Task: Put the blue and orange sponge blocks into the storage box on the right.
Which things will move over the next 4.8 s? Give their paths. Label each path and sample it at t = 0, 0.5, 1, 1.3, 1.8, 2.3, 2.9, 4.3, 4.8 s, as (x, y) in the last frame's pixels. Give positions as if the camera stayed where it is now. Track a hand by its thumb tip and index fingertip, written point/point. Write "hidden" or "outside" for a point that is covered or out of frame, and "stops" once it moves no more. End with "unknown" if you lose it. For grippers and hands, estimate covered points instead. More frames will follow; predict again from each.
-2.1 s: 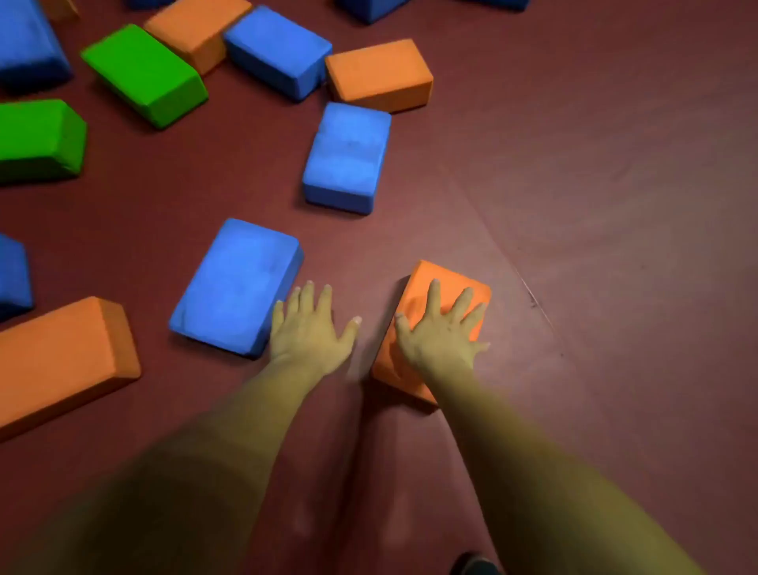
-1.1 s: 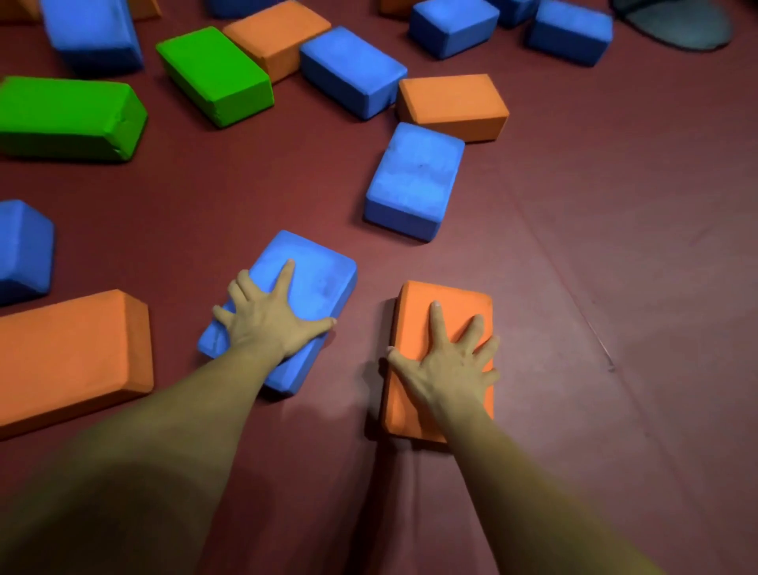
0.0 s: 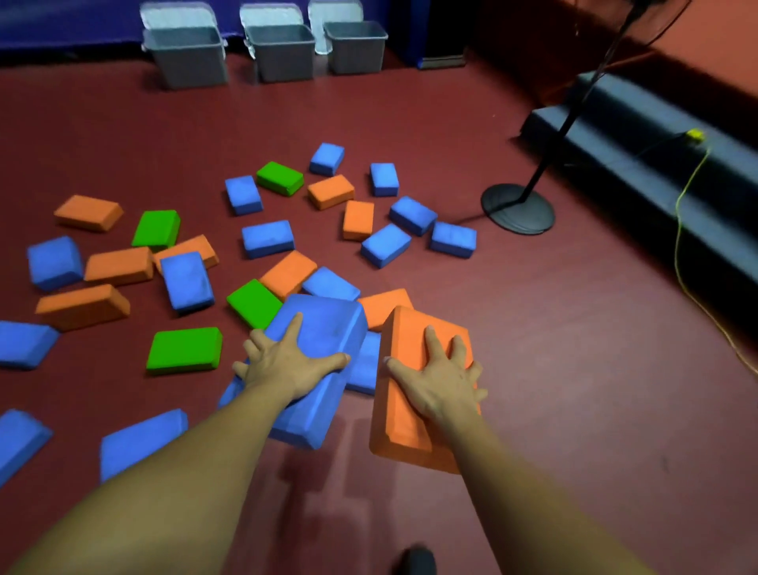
blue sponge block: (298, 369) (380, 218) (421, 143) (434, 111) (433, 68) (398, 50) (383, 35) (334, 15) (340, 25)
orange sponge block: (424, 389) (498, 219) (520, 119) (525, 77) (522, 23) outside outside outside outside
left hand: (350, 353)/(296, 312) (438, 190)/(388, 162) (473, 101)/(432, 86) (485, 63)/(447, 53) (482, 17)/(448, 6) outside outside outside outside
right hand: (388, 359)/(432, 326) (467, 198)/(499, 186) (495, 108)/(518, 102) (503, 68)/(521, 67) (501, 19)/(513, 18) outside outside outside outside

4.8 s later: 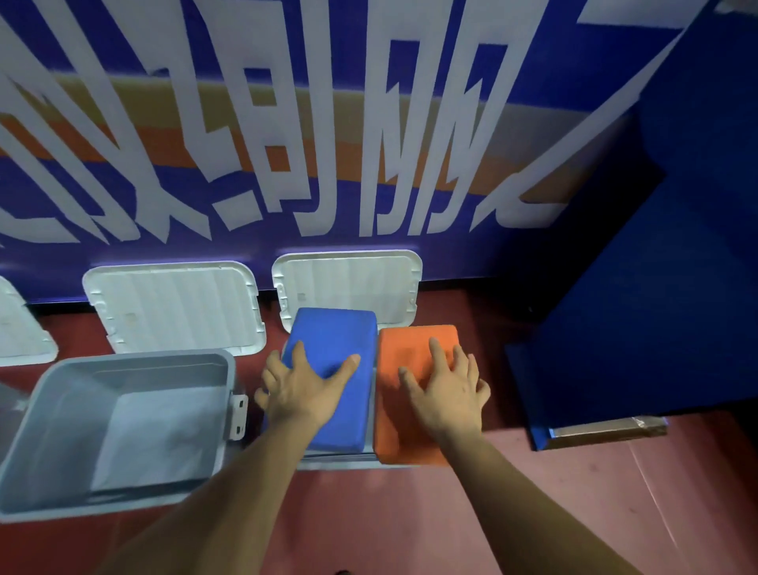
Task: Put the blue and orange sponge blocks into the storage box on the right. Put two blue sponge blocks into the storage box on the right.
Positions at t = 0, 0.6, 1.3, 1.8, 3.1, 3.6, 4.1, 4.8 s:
blue sponge block: (328, 377) (368, 424) stops
left hand: (355, 356)/(297, 339) (280, 449)/(259, 435) outside unknown
right hand: (404, 367)/(435, 338) (353, 446)/(367, 400) outside unknown

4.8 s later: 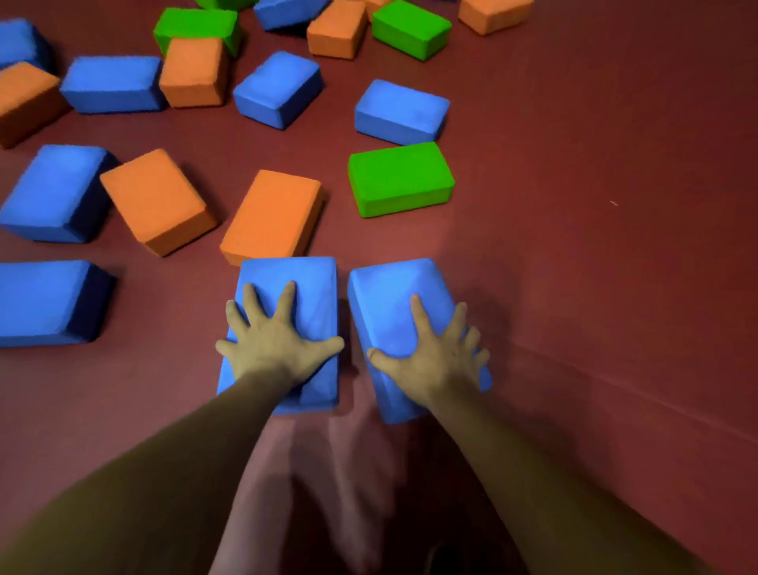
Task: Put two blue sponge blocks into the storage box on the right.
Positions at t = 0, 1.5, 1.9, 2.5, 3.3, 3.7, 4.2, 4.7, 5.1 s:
blue sponge block: (284, 333) outside outside outside stops
blue sponge block: (417, 338) hidden hidden outside stops

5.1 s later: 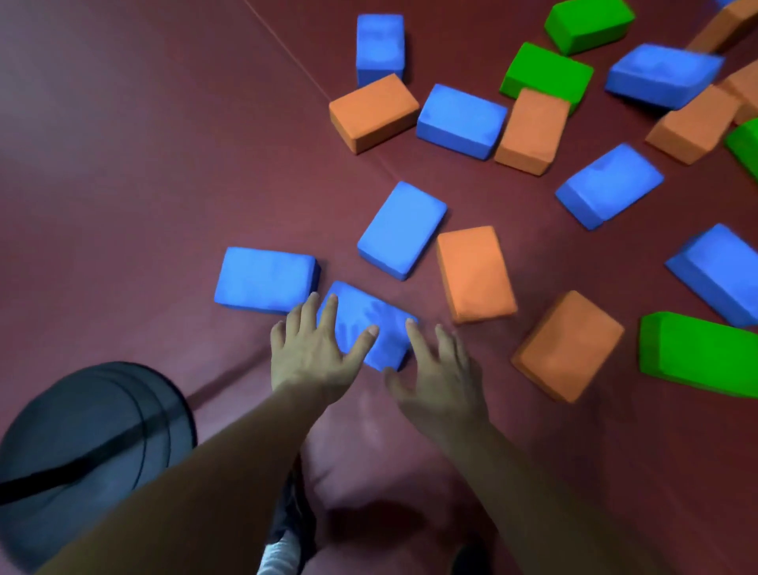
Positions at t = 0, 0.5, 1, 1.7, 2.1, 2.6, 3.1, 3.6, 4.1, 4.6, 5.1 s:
blue sponge block: (267, 280) (267, 280) (268, 281) (275, 286) (282, 279) (407, 271) (747, 475) outside outside hidden hidden
blue sponge block: (368, 325) (368, 325) (366, 319) (370, 317) (383, 323) (523, 376) outside outside outside outside hidden
left hand: (372, 330)/(330, 294) (316, 286)/(300, 256) (290, 305)/(285, 258) (310, 290)/(276, 246) (319, 278)/(285, 231) (475, 288)/(442, 201) outside outside unknown
right hand: (385, 375)/(410, 327) (315, 329)/(342, 297) (317, 329)/(341, 287) (325, 323)/(356, 282) (337, 310)/(381, 276) (487, 337)/(560, 326) outside unknown

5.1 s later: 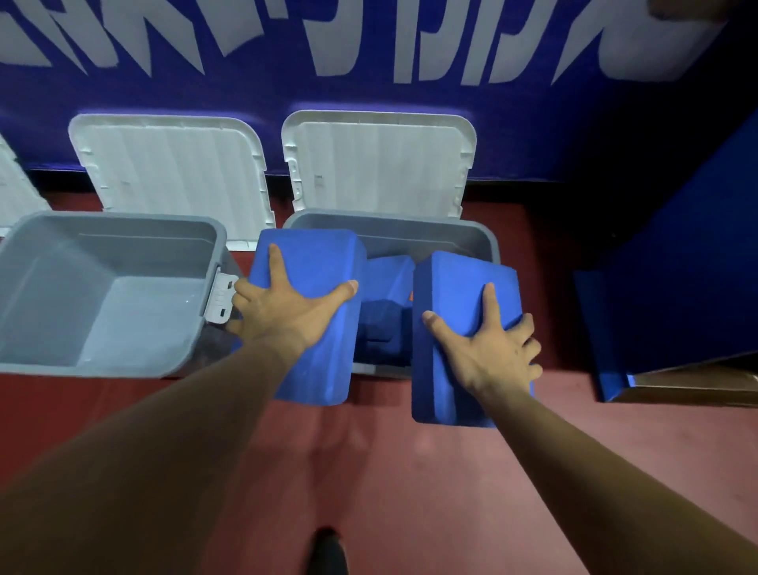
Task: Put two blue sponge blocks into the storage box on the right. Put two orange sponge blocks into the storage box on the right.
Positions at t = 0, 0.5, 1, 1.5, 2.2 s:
blue sponge block: (302, 315) (317, 264) (346, 279) stops
blue sponge block: (469, 338) (452, 300) (457, 286) stops
left hand: (355, 280)/(271, 245) (361, 228)/(305, 201) (347, 238)/(307, 231) (327, 265)/(280, 254) outside
right hand: (428, 314)/(494, 285) (411, 243)/(464, 234) (409, 256)/(440, 244) (429, 303)/(454, 270) outside

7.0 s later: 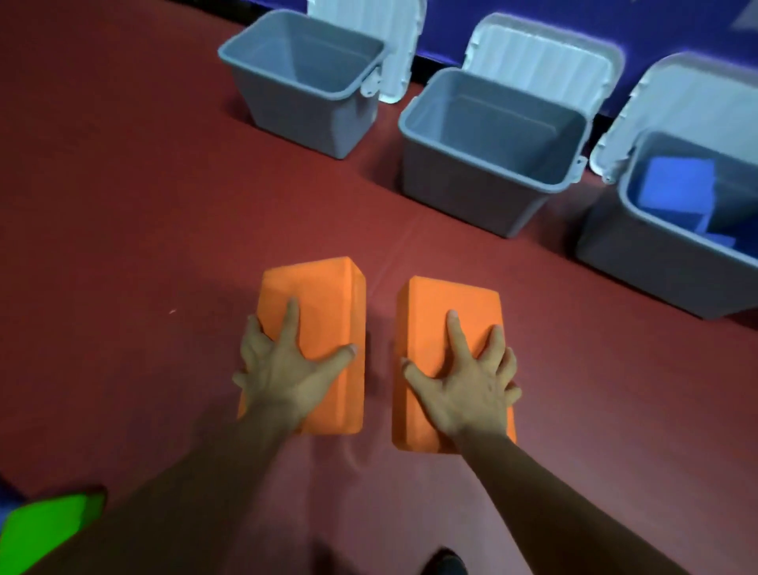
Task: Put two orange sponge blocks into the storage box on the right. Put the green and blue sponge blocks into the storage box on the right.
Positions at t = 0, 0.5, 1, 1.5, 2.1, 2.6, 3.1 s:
orange sponge block: (308, 345) (474, 236) (592, 193) (646, 189) (685, 194) stops
orange sponge block: hidden (632, 262) outside outside outside outside hidden
left hand: (350, 339)/(287, 289) (575, 197)/(521, 152) (725, 160)/(689, 108) outside/(755, 106) outside/(741, 114) (715, 92)/(667, 85) (466, 164)/(397, 172)

